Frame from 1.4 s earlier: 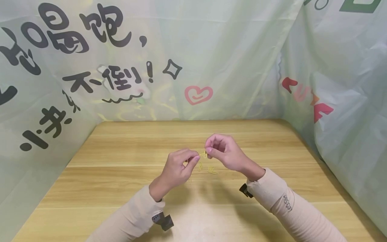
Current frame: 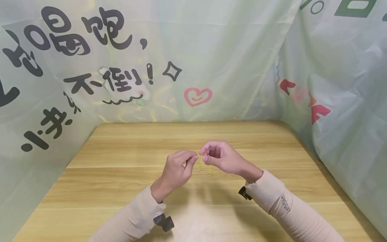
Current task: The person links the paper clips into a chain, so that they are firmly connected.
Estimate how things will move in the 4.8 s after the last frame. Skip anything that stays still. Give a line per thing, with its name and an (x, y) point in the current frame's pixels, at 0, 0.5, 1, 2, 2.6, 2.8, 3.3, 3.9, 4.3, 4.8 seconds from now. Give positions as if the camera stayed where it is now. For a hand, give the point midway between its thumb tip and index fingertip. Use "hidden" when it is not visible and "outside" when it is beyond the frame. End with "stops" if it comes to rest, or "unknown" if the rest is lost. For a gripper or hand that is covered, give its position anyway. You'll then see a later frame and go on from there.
yellow paper clip: hidden hidden hidden (206, 147) (206, 151) (205, 152) (205, 147) (201, 152) (201, 153) (203, 147)
right hand: (205, 159) (207, 151) (211, 167) (212, 150) (212, 152) (211, 152) (208, 148) (209, 154) (209, 156) (207, 147)

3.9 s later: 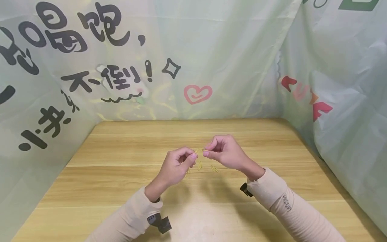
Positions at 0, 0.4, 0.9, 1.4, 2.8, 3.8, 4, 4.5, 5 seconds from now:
yellow paper clip chain: (193, 157) (193, 157) (194, 157) (195, 157) (195, 158) (195, 156) (194, 161) (188, 165) (189, 156)
yellow paper clip: (201, 151) (201, 152) (203, 146) (204, 146) (203, 152) (202, 149) (199, 158) (193, 151) (192, 148)
right hand: (209, 153) (209, 155) (207, 146) (207, 144) (205, 149) (208, 146) (204, 150) (216, 170) (221, 169)

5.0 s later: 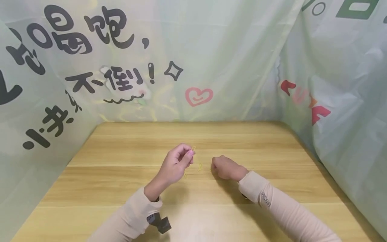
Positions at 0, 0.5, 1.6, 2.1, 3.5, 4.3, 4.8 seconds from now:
yellow paper clip chain: (190, 157) (192, 156) (195, 156) (196, 158) (192, 165) (193, 159) (188, 166)
yellow paper clip: (213, 167) (211, 150) (203, 153) (201, 159) (198, 157) hidden hidden
yellow paper clip: hidden hidden hidden hidden (210, 169) (204, 150) (204, 150)
right hand: (221, 171) (211, 145) (206, 149) (204, 154) (217, 173) (207, 146) (208, 150)

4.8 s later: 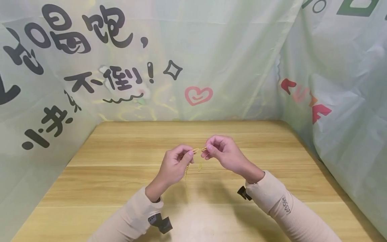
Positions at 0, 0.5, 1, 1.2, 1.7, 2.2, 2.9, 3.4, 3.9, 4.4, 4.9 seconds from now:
yellow paper clip: (204, 150) (204, 153) (205, 153) (205, 154) (203, 158) (203, 153) (193, 149) (194, 147) hidden hidden hidden
yellow paper clip: hidden hidden hidden hidden hidden hidden hidden (201, 167) (202, 148) stops
right hand: (208, 150) (208, 151) (208, 151) (209, 151) (207, 155) (210, 152) (202, 164) (208, 168) (208, 147) stops

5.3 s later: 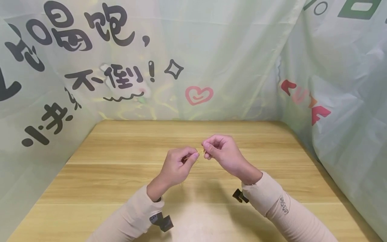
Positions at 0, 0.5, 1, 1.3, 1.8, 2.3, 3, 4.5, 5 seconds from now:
yellow paper clip chain: (190, 158) (190, 158) (190, 157) (190, 154) (189, 159) (192, 158) (186, 167) (191, 161) (191, 161)
yellow paper clip: (203, 150) (203, 151) (201, 153) (202, 149) (192, 161) (197, 154) (197, 156) (196, 162) (198, 161)
right hand: (205, 147) (204, 148) (202, 152) (207, 146) (197, 167) (202, 154) (204, 156) (201, 160) (204, 160)

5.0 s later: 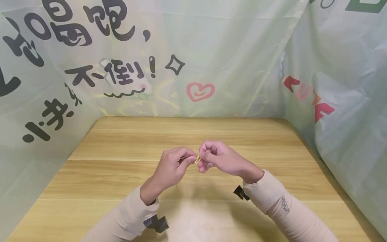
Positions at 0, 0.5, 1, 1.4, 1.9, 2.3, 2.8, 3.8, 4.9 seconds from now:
yellow paper clip chain: (192, 159) (192, 156) (190, 154) (189, 153) (184, 167) (184, 166) (185, 160) (194, 157) (177, 161)
yellow paper clip: (199, 159) (200, 155) (199, 150) (192, 146) (187, 145) (190, 143) hidden hidden hidden
yellow paper clip: hidden hidden hidden hidden (198, 156) (196, 153) (203, 145) (203, 149) (180, 144)
left hand: (199, 158) (196, 154) (195, 154) (195, 155) (193, 154) (195, 152) (199, 155) (202, 161) (182, 151)
right hand: (205, 158) (204, 154) (202, 150) (196, 141) (201, 162) (201, 155) (206, 146) (206, 150) (190, 168)

